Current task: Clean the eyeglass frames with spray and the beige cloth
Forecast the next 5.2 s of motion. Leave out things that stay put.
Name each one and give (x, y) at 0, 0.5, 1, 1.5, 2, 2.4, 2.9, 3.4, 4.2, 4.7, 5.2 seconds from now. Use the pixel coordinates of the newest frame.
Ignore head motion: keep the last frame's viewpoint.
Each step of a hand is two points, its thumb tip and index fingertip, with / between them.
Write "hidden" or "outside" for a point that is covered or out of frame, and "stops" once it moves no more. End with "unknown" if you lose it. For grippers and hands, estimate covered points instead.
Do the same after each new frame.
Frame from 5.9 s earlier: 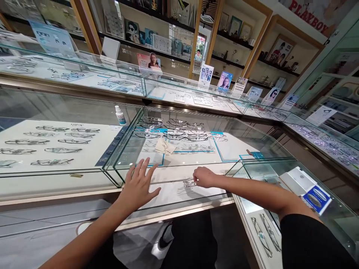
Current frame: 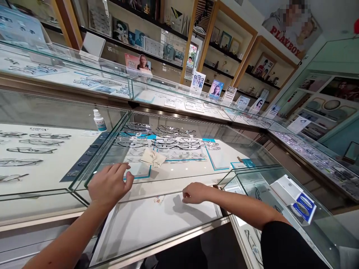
thin pale metal eyeglasses: (212, 146) (211, 144) (208, 145) (207, 159) (190, 195) (205, 164) (220, 158) stops
right hand: (184, 199)/(186, 197) (214, 147)/(212, 144) (212, 147)/(210, 147) (211, 163)/(210, 164) (198, 196)/(198, 194) (207, 163)/(206, 162) (218, 157)/(219, 157) (218, 158)/(219, 156) (218, 155)/(218, 157) (216, 155)/(217, 154) (219, 155)/(219, 157)

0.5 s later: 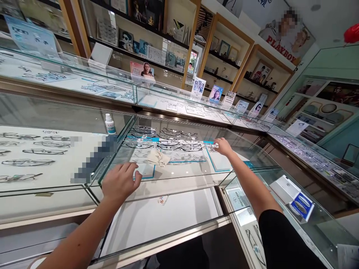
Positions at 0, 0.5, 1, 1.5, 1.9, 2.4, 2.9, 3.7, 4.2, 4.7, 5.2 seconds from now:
thin pale metal eyeglasses: (212, 146) (210, 146) (209, 160) (193, 195) (206, 165) (221, 160) stops
right hand: (215, 148)/(213, 146) (213, 149)/(211, 149) (212, 164)/(212, 164) (200, 195)/(200, 193) (208, 165)/(208, 163) (219, 159)/(220, 159) (219, 160)/(219, 158) (218, 157)/(219, 158) (217, 156)/(218, 156) (220, 157)/(220, 158) (219, 157)/(220, 159)

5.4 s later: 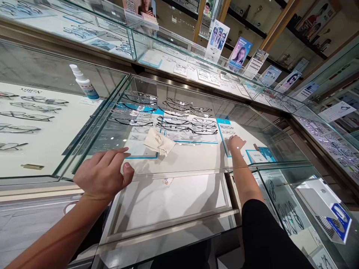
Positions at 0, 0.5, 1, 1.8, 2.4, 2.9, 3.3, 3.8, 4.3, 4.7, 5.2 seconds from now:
black half-rim eyeglasses: (204, 132) (204, 132) (204, 132) (204, 132) (204, 132) (204, 132) (208, 131) (226, 156) (217, 174) (213, 162) (216, 165)
dark oval-rim eyeglasses: (204, 126) (204, 126) (204, 126) (204, 126) (204, 126) (204, 126) (208, 126) (222, 150) (216, 169) (213, 158) (214, 155)
left hand: (128, 163)/(129, 157) (127, 161)/(129, 156) (174, 188)/(176, 190) (226, 145)/(224, 144) (224, 171)/(224, 171) (209, 135)/(208, 132) (203, 132)/(204, 130) (217, 155)/(215, 156) (211, 173)/(209, 175) (210, 161)/(208, 164) (217, 163)/(210, 162)
right hand: (233, 136)/(233, 139) (185, 184)/(190, 181) (255, 144)/(254, 150) (259, 142)/(257, 147) (259, 142)/(256, 147) (260, 142)/(256, 147) (258, 143)/(256, 147) stops

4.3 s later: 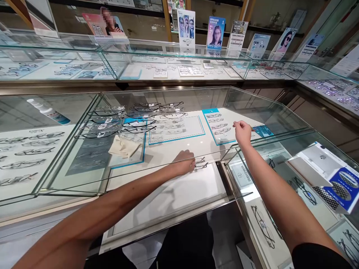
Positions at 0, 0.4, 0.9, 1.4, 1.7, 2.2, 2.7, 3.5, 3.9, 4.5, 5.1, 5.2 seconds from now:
black half-rim eyeglasses: (198, 166) (200, 155) (201, 157) stops
dark oval-rim eyeglasses: (198, 161) (200, 150) (200, 148) (198, 145) stops
bunch of dark thin eyeglasses: (171, 114) (171, 114) (171, 114) (171, 114) (171, 114) (171, 114) (175, 113) (205, 190) (196, 151) (194, 128) stops
left hand: (193, 166)/(192, 168) (197, 154)/(196, 157) (204, 154)/(197, 155) (201, 149)/(197, 150) (201, 166)/(200, 164) (174, 116)/(171, 114) (173, 118)/(170, 116) (198, 198)/(197, 198) (191, 154)/(191, 156) (191, 131)/(191, 134) (193, 130)/(190, 131) (194, 129)/(191, 130)

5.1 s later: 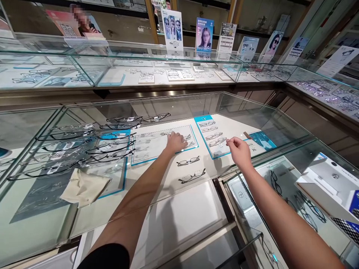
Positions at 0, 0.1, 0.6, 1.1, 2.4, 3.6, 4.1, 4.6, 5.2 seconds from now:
black thin-rim eyeglasses: (156, 118) (156, 118) (156, 118) (156, 118) (158, 117) (179, 145) (179, 132) stops
left hand: (186, 142)/(183, 144) (187, 141)/(183, 143) (187, 149)/(187, 150) (207, 251)/(204, 255) (164, 126)/(161, 120) (186, 159)/(185, 150) (181, 136)/(181, 135) (183, 133)/(183, 134) (184, 144)/(184, 145)

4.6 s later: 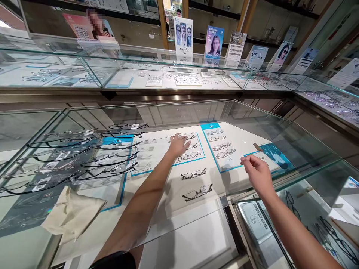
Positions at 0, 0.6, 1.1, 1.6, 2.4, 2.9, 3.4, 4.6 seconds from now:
bunch of black eyeglasses: (109, 164) (109, 164) (109, 164) (109, 164) (109, 164) (109, 164) (117, 166) outside
beige cleaning cloth: (73, 214) (73, 214) (73, 214) (73, 214) (73, 214) outside hidden (14, 230)
left hand: (190, 141)/(189, 142) (191, 154)/(190, 155) (191, 155)/(191, 158) (191, 156)/(191, 158) outside outside/(37, 253) (104, 179)/(107, 173) outside

